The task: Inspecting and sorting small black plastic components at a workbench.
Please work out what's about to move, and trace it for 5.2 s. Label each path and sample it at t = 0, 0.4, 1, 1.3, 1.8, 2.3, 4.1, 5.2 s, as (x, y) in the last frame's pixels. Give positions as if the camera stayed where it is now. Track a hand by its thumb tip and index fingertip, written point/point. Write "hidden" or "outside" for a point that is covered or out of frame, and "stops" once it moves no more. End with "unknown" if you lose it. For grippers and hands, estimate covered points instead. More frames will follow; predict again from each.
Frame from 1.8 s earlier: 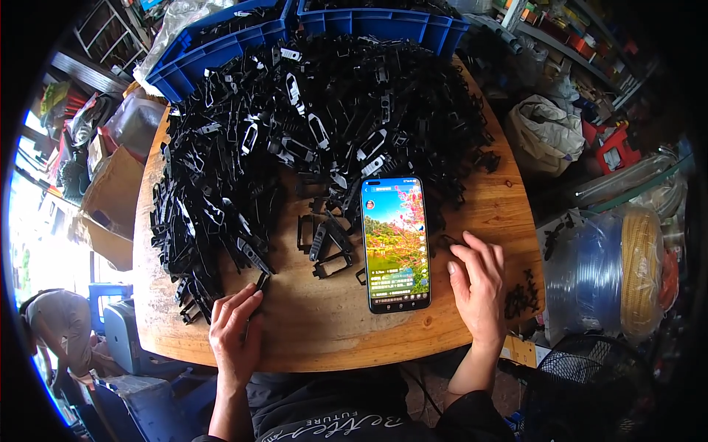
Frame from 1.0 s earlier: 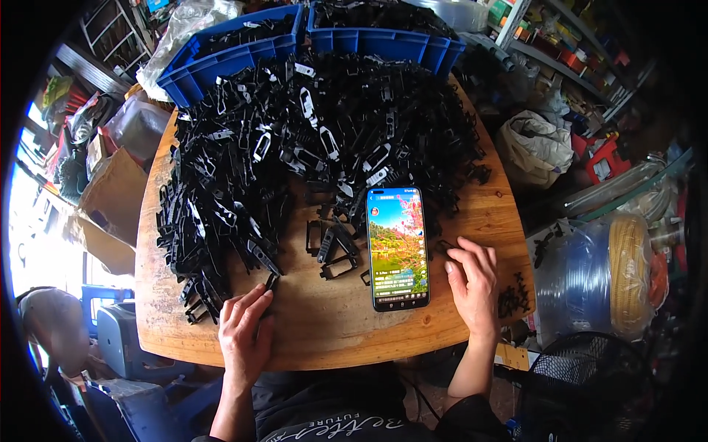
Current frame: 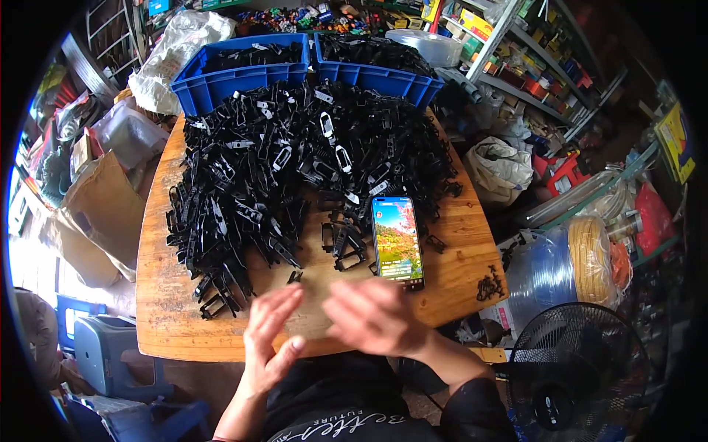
left hand: (307, 346)/(299, 297) (281, 354)/(293, 288) (286, 346)/(305, 292) (284, 342)/(303, 292) (287, 345)/(307, 296) (290, 339)/(301, 296) (289, 343)/(304, 295) (234, 313)/(232, 297)
right hand: (342, 319)/(336, 302) (271, 355)/(256, 336) (276, 349)/(261, 332) (279, 352)/(256, 331) (274, 344)/(255, 325) (280, 350)/(252, 327) (276, 350)/(254, 329) (451, 258)/(449, 248)

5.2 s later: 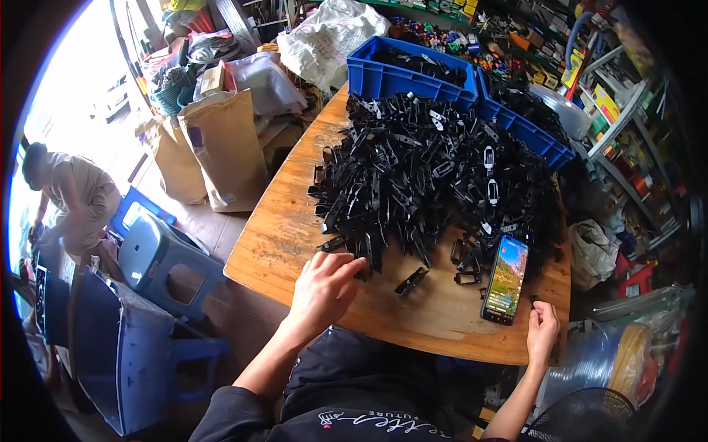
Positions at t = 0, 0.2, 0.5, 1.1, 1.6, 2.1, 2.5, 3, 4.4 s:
long black plastic clip: (412, 282) (412, 282) (412, 282) (420, 278) (407, 280) (408, 287) (403, 285) (365, 292) (348, 287)
small black plastic frame: (535, 302) (533, 311) (438, 318) (431, 310) (440, 290) (433, 281) (429, 284) hidden hidden
left hand: (351, 280)/(360, 265) (344, 270)/(354, 256) (335, 276)/(350, 264) (400, 300)/(422, 279) (392, 288)/(399, 268) (395, 297)/(400, 276) (392, 297)/(396, 274) (352, 297)/(356, 281) (340, 278)/(351, 274)
right hand: (535, 313)/(536, 305) (533, 323)/(533, 316) (447, 325)/(445, 320) (428, 322)/(431, 315) (446, 296)/(449, 290) (432, 287)/(438, 278) (436, 288)/(441, 283) (381, 289)/(390, 274) (409, 275)/(417, 265)

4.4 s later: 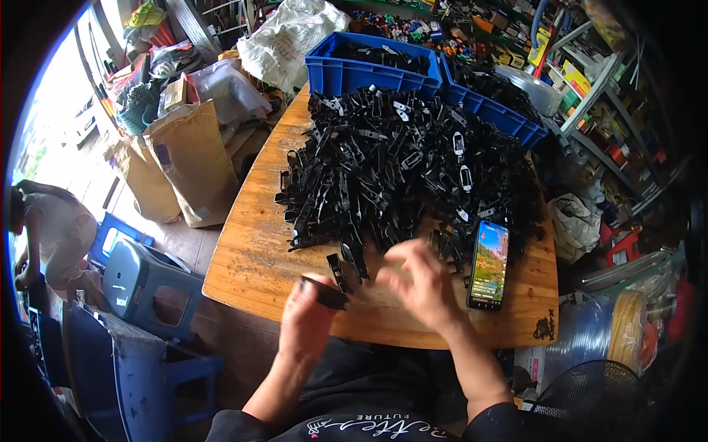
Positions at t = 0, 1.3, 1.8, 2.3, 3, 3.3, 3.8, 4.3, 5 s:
long black plastic clip: (325, 294) (353, 303) (354, 306) (357, 308) (360, 308) (360, 308) (365, 312) (412, 291) (450, 285)
left hand: (315, 286)/(326, 280) (352, 306)/(351, 293) (355, 308)/(351, 297) (360, 312)/(357, 300) (361, 314)/(357, 301) (360, 315)/(355, 301) (367, 321)/(365, 308) (394, 320)/(410, 301) outside
right hand: (385, 274)/(392, 263) (504, 306)/(503, 302) (506, 309)/(504, 307) (496, 302)/(493, 299) (506, 300)/(502, 297) (504, 301)/(498, 302) (495, 299)/(491, 301) stops

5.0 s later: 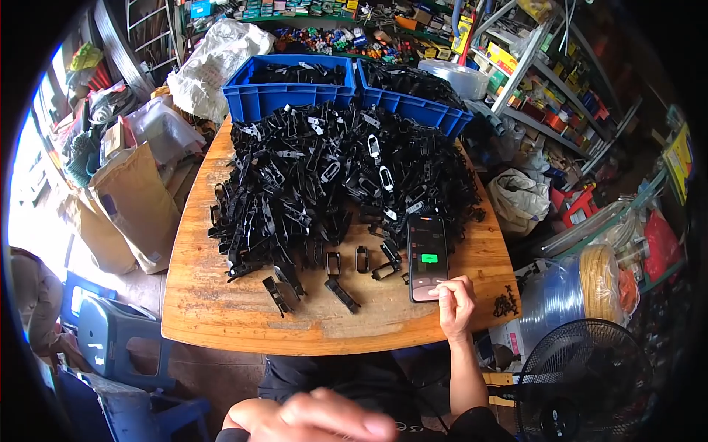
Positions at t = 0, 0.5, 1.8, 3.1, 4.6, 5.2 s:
long black plastic clip: (342, 294) (342, 307) (317, 258) (327, 272) (335, 291) (335, 291)
left hand: outside (324, 302)/(349, 291) (331, 269)/(330, 250) (328, 283)/(332, 268) (279, 242)/(291, 224) (281, 315)/(291, 297)
right hand: (440, 286)/(437, 289) (441, 287)/(438, 291) (454, 284)/(451, 279) (439, 291)/(437, 298) stops

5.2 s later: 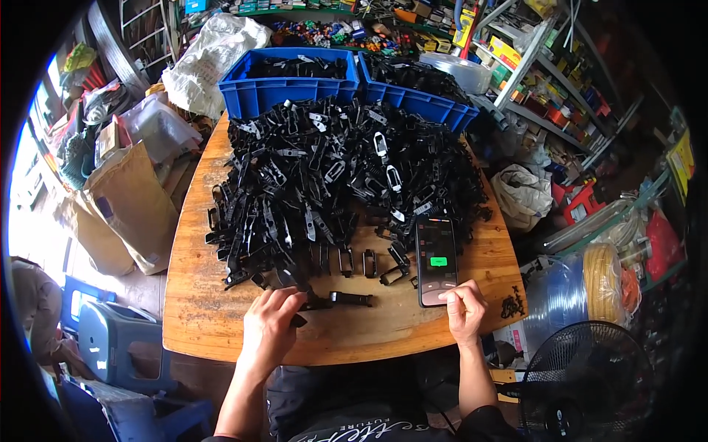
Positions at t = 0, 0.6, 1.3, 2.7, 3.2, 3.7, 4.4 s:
long black plastic clip: (352, 298) (352, 298) (352, 298) (352, 298) (352, 298) (352, 298) (319, 322)
long black plastic clip: (297, 318) (312, 319) (325, 339) (302, 314) (319, 316) (320, 345) (301, 350)
small black plastic frame: (370, 263) (370, 263) (370, 263) (378, 257) (339, 322) hidden hidden
left hand: (293, 321)/(304, 302) (309, 329)/(308, 312) (333, 349)/(326, 331) (309, 327)/(302, 301) (328, 333)/(322, 301) (313, 346)/(317, 332) (315, 329)/(312, 316)
right hand: (452, 292)/(448, 297) (454, 292)/(450, 298) (475, 242)/(479, 239) (374, 267)/(379, 259) (349, 319)/(350, 323) (342, 353)/(348, 336) (371, 296)/(368, 287)

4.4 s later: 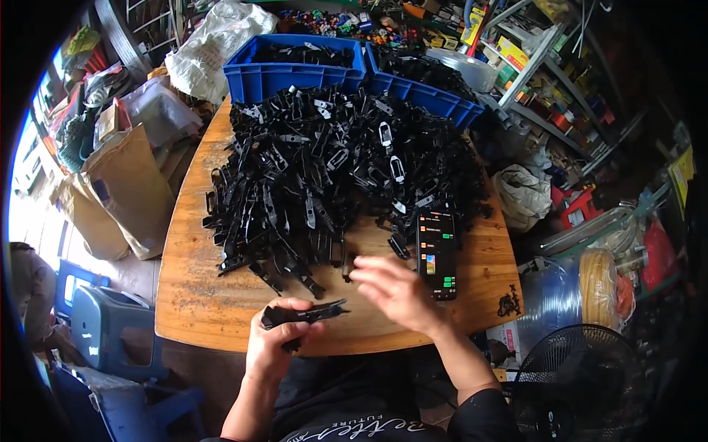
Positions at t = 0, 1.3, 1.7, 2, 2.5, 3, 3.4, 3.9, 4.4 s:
long black plastic clip: (310, 314) (314, 296) (311, 304) (314, 309) (317, 307) (290, 299) (286, 291) (295, 288) (316, 299)
long black plastic clip: (291, 343) (297, 329) hidden hidden hidden (282, 332) (282, 328) hidden hidden
small black plastic frame: hidden (365, 305) (337, 291) (340, 296) (339, 296) hidden hidden hidden hidden
left hand: (306, 321)/(302, 308) (309, 310)/(307, 289) (321, 312)/(315, 290) (331, 315)/(320, 293) (332, 313)/(320, 291) (290, 306)/(283, 288) (290, 306)/(284, 279) (298, 299)/(288, 271) (319, 311)/(320, 285)
right hand: (363, 288)/(359, 280) (376, 303)/(376, 301) (342, 293)/(348, 285) (339, 296)/(345, 288) (336, 297)/(344, 286) (334, 268)/(341, 256) (355, 275)/(362, 276) (341, 297)/(347, 290) (362, 319)/(371, 295)

